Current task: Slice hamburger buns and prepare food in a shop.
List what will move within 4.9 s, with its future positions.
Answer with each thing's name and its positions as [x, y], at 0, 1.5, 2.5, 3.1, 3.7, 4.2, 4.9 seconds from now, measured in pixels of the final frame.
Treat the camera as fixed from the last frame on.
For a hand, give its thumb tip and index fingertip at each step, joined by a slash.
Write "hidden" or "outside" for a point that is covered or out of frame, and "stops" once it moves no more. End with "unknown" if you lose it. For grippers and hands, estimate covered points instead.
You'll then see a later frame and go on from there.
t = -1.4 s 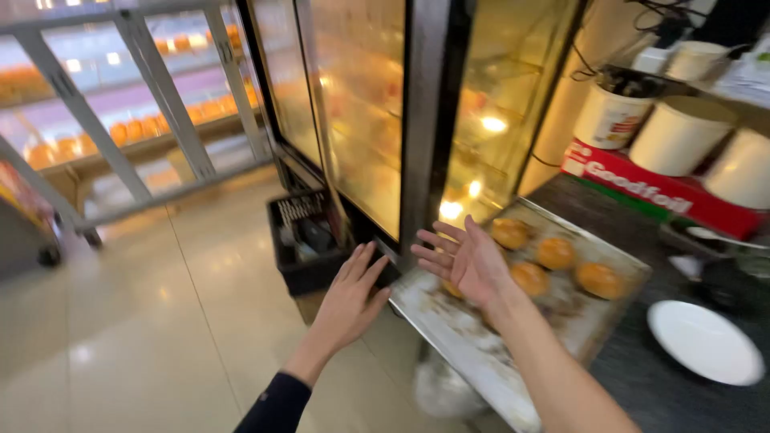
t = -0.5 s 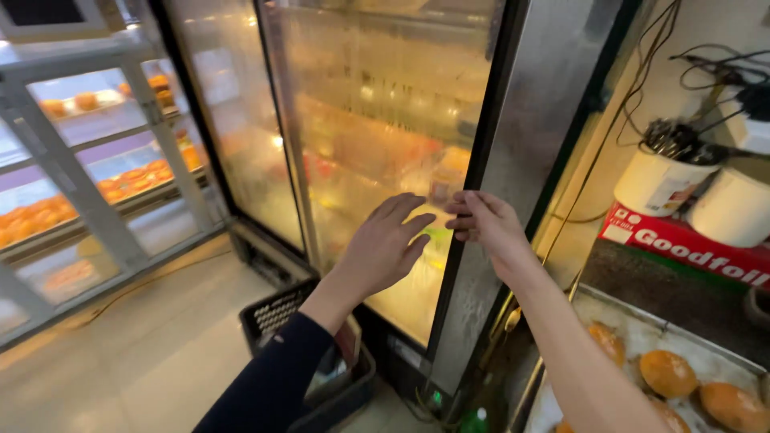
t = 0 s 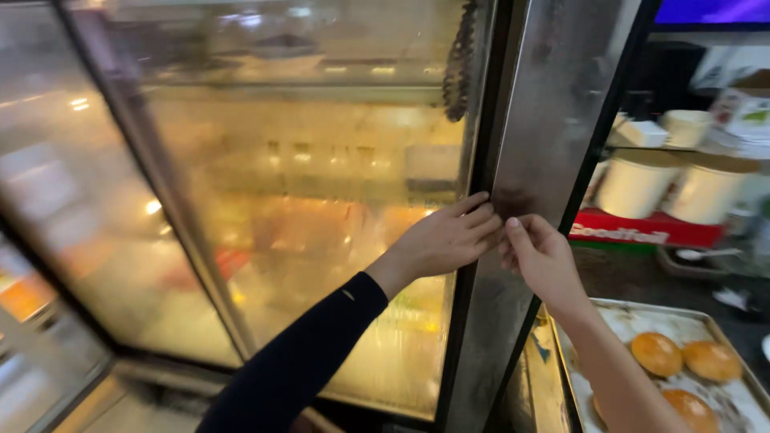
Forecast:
fogged sliding glass fridge door: [307, 204] [194, 236] [235, 237] [296, 208] [323, 204] [356, 221] [356, 221]
left hand: [479, 244]/[486, 234] [274, 231]/[268, 214] [297, 231]/[300, 220] [397, 268]/[395, 222] [453, 283]/[457, 231] [321, 248]/[358, 260] [32, 337]/[61, 333]
right hand: [514, 219]/[507, 231] [393, 319]/[388, 327] [411, 308]/[404, 310] [425, 252]/[424, 244] [463, 222]/[459, 219] [326, 244]/[316, 234] [65, 299]/[78, 294]

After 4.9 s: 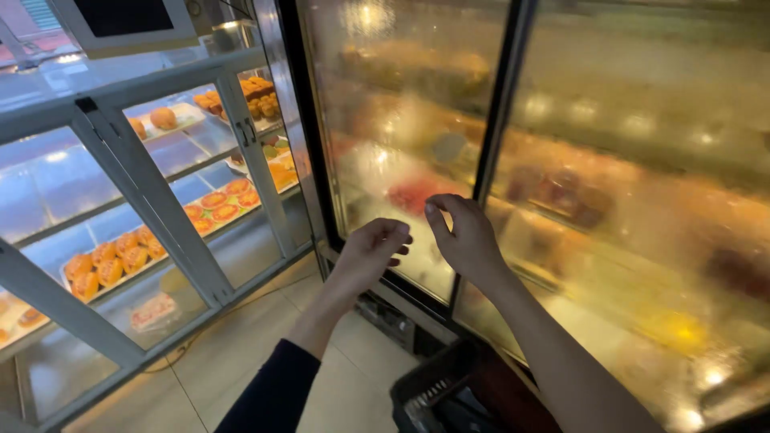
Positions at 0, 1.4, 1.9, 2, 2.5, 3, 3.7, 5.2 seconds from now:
fogged sliding glass fridge door: [403, 144] [402, 78] [370, 38] [367, 33] outside outside outside [369, 91]
blue plastic lid: hidden outside outside outside outside outside [353, 39] [367, 171]
clear plastic cookie container: hidden outside outside outside outside outside [347, 81] [354, 208]
left hand: [405, 231]/[410, 233] [326, 65]/[308, 61] [365, 82]/[359, 74] [373, 79]/[375, 72] outside outside [323, 32]/[328, 12] [330, 73]/[329, 74]
right hand: [429, 206]/[431, 204] [374, 60]/[380, 59] [370, 52]/[375, 50] [382, 51]/[389, 50] [438, 55]/[452, 62] [433, 50]/[442, 62] [397, 59]/[406, 70] [386, 177]/[391, 184]

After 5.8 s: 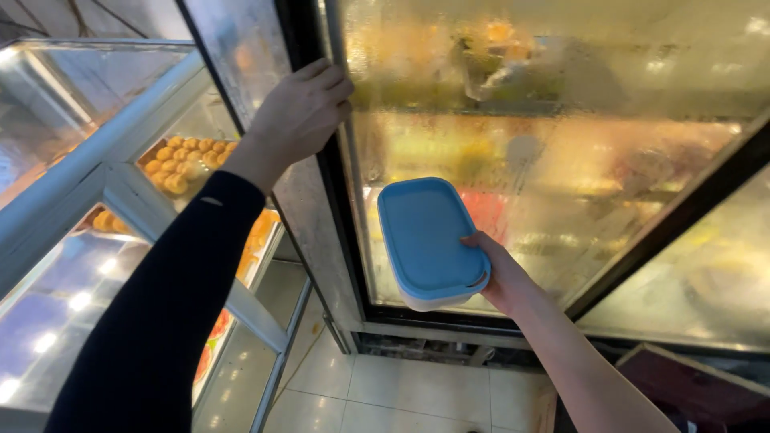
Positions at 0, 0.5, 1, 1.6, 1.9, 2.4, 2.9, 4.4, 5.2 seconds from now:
fogged sliding glass fridge door: [517, 150] [523, 109] [523, 109] hidden hidden hidden hidden hidden hidden
blue plastic lid: [432, 237] [636, 285] outside outside outside outside outside outside outside
clear plastic cookie container: [436, 293] [622, 354] outside outside outside outside outside outside outside
left hand: [339, 111]/[331, 113] [615, 234]/[629, 199] outside outside outside outside outside outside outside
right hand: [467, 238]/[452, 242] [656, 295]/[627, 276] outside outside outside outside outside outside outside

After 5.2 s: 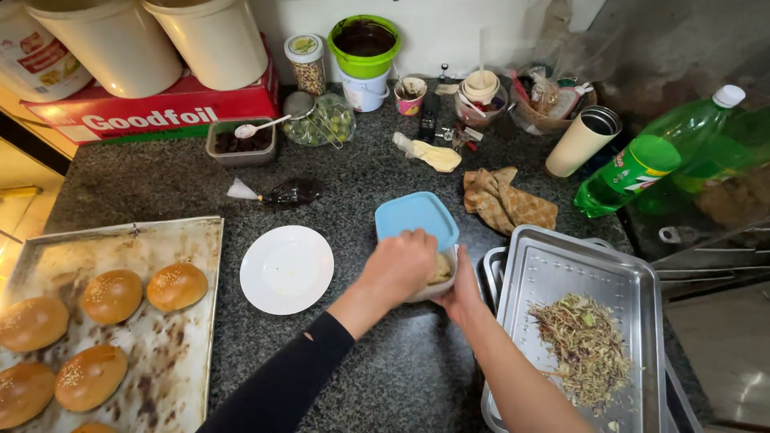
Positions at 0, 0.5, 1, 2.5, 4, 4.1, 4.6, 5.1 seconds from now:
blue plastic lid: [416, 223] [351, 173] [365, 193] stops
clear plastic cookie container: [433, 277] [421, 259] stops
flower-shaped cookie: hidden hidden hidden hidden [409, 259] [398, 256] [271, 277] [270, 275]
flower-shaped cookie: hidden hidden hidden hidden [405, 234] [404, 233] [351, 241] [305, 274]
left hand: [431, 265]/[423, 255] [354, 189]/[348, 186] [387, 245]/[371, 231] [276, 265]/[266, 263] [413, 269]/[402, 256] [402, 265]/[392, 257] [281, 279]/[269, 279] [282, 268]/[274, 260]
right hand: [464, 246]/[433, 251] [451, 259]/[451, 266] [440, 273]/[450, 263] [306, 260]/[317, 251] [406, 241]/[421, 229] [404, 241]/[422, 229] [355, 238]/[367, 232] [350, 246]/[359, 243]

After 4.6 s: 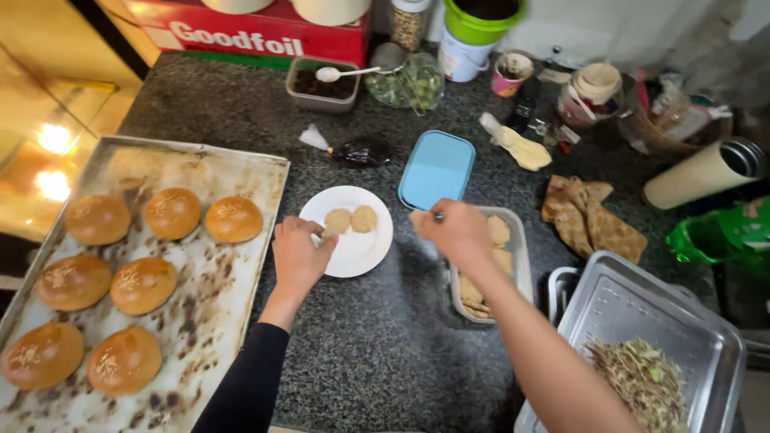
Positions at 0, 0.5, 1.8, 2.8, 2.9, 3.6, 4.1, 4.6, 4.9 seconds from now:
flower-shaped cookie: [419, 221] [360, 241] [360, 241] [360, 241] [360, 241] [360, 241] [360, 241] [360, 241] hidden
flower-shaped cookie: hidden hidden [471, 233] [380, 200] [345, 203] [350, 215] stops
flower-shaped cookie: hidden hidden [503, 239] [491, 220] [477, 205] [354, 244] stops
flower-shaped cookie: hidden hidden hidden hidden hidden hidden hidden [471, 255] [485, 242]
left hand: [334, 239]/[322, 235] [340, 230]/[334, 220] [466, 231]/[469, 224] [378, 207]/[369, 197] [348, 208]/[339, 202] [338, 208]/[336, 196] [462, 247]/[455, 218] [459, 249]/[453, 212] [427, 225]/[421, 200]
right hand: [422, 219]/[433, 215] [412, 224]/[419, 223] [498, 234]/[506, 236] [487, 224]/[501, 228] [476, 215]/[486, 213] [414, 224]/[420, 224] [476, 263]/[484, 255] [462, 264]/[481, 246] [475, 247]/[486, 239]

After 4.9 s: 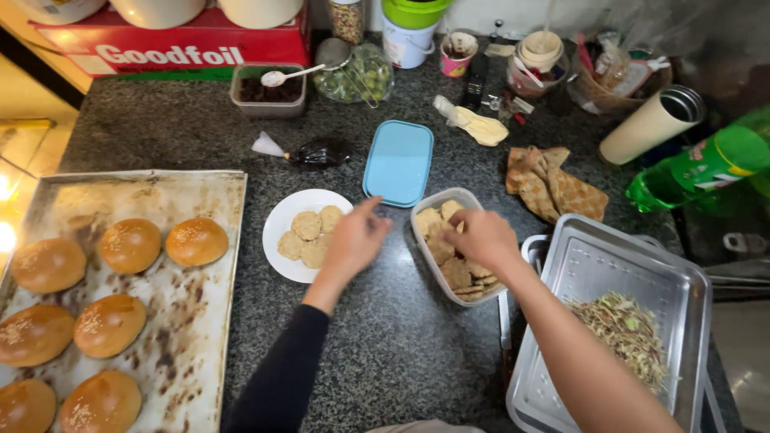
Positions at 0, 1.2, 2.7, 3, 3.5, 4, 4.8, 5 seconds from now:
blue plastic lid: [398, 164] [399, 167] [440, 214] [434, 219] [361, 320] [188, 431] outside outside
clear plastic cookie container: [460, 250] [453, 240] [431, 260] [431, 266] [393, 385] outside outside outside
flower-shaped cookie: [450, 230] hidden [332, 240] [332, 240] hidden hidden hidden hidden
left hand: [391, 222]/[382, 197] [361, 188]/[359, 189] [417, 191]/[403, 204] [402, 205]/[392, 224] [248, 297]/[265, 266] outside outside outside
right hand: [443, 235]/[453, 225] [488, 224]/[488, 233] [465, 213]/[467, 225] [462, 210]/[458, 218] [360, 250]/[361, 233] [139, 394]/[165, 368] outside outside

